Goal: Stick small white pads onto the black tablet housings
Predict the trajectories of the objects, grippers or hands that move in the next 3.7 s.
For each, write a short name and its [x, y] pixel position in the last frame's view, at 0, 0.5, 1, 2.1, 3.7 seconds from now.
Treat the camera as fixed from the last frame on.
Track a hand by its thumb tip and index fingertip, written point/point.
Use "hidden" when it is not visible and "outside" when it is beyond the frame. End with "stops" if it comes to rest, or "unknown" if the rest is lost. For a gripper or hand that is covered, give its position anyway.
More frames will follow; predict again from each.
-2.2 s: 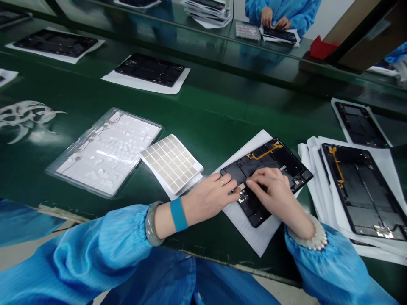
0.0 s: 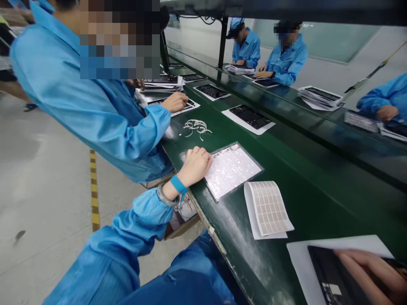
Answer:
black tablet housing on paper: [356, 280] [356, 280] [356, 280] [356, 280] outside
small white pad: hidden [241, 179] [233, 181] [271, 207] hidden
left hand: [213, 160]/[211, 165] [240, 184]/[240, 185] [233, 178]/[235, 185] [268, 210]/[269, 210] outside

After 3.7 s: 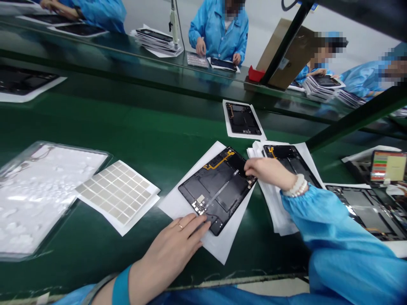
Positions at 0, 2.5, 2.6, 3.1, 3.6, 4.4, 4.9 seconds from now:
sheet of adhesive pads: [118, 193] [122, 185] [125, 184] [137, 180] [127, 184] [132, 184] [132, 184]
black tablet housing on paper: [218, 188] [106, 108] stops
black tablet housing on paper: [294, 165] [294, 165] [294, 165] [294, 165] [294, 165] [238, 187] [237, 188]
left hand: [201, 236]/[209, 225] [139, 208]/[127, 201] [146, 210]/[135, 197] [127, 218]/[119, 195] [118, 217]/[126, 203] [183, 215]/[190, 209] [192, 213]/[198, 209]

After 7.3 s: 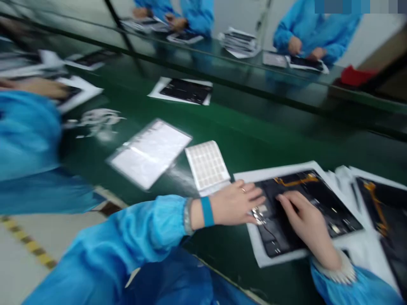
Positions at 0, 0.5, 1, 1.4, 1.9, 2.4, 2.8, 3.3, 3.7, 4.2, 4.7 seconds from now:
black tablet housing on paper: [304, 212] [275, 206] [275, 206] [275, 206] [275, 206] [275, 206] [275, 206] [311, 213] [286, 211] [280, 206] [280, 205]
small white pad: hidden hidden hidden [141, 159] [133, 161] [139, 162] [182, 174] [306, 231] [326, 233] hidden hidden
left hand: [260, 228]/[267, 205] [129, 141]/[130, 145] [130, 139]/[134, 146] [147, 163]/[152, 166] [129, 163]/[141, 160] [132, 158]/[140, 157] [175, 177]/[179, 172] [282, 264]/[280, 237] [256, 244]/[247, 237] [261, 246]/[267, 245] [260, 244]/[268, 246]

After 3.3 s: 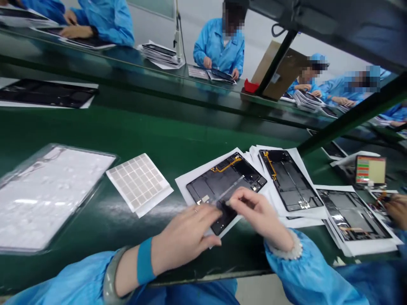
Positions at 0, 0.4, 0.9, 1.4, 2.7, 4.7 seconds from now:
black tablet housing on paper: [226, 188] [215, 194] [213, 193] [213, 191] [199, 120] [123, 116]
small white pad: [228, 202] [248, 197] hidden hidden hidden hidden
left hand: [221, 238]/[219, 218] [202, 235]/[196, 234] [209, 234]/[215, 231] [208, 233]/[216, 231] [207, 238]/[208, 232] [150, 207]/[147, 191]
right hand: [230, 200]/[232, 207] [249, 195]/[250, 201] [243, 200]/[244, 205] [242, 200]/[245, 203] [224, 119]/[226, 119] [222, 205]/[225, 206]

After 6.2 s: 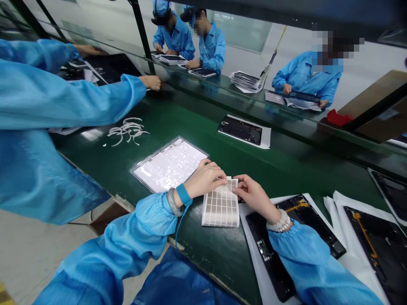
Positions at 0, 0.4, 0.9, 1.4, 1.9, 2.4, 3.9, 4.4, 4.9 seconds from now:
sheet of adhesive pads: [221, 203] [216, 208] [218, 212] [219, 203] stops
black tablet housing on paper: [293, 244] [293, 244] [293, 244] [294, 238] [294, 238] [294, 238] [297, 239] [296, 239] [248, 241]
left hand: [228, 182]/[225, 181] [231, 185]/[226, 187] [231, 190]/[227, 187] [255, 254]/[263, 249] [255, 253]/[261, 246] [256, 254]/[261, 246] [265, 255]/[265, 242] [265, 252]/[264, 236] [180, 156]/[181, 157]
right hand: [232, 188]/[232, 181] [232, 192]/[231, 184] [242, 189]/[241, 194] [273, 237]/[274, 243] [271, 236]/[270, 243] [271, 237]/[270, 244] [281, 229]/[278, 227] [280, 228]/[278, 228] unknown

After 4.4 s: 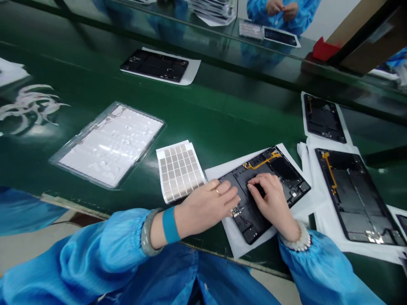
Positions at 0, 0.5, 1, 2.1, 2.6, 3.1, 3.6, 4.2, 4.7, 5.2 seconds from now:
black tablet housing on paper: [263, 192] hidden hidden hidden hidden hidden hidden [295, 212] [269, 196] [270, 195]
small white pad: hidden hidden hidden [93, 156] [92, 145] [91, 151] [141, 152] [254, 221] hidden hidden
left hand: [233, 211]/[232, 196] [103, 128]/[113, 131] [123, 112]/[117, 107] [94, 158]/[76, 147] [81, 144]/[98, 139] [87, 155]/[95, 157] [97, 150]/[111, 143] [248, 233]/[242, 221] [246, 239]/[245, 232] [246, 238]/[245, 230]

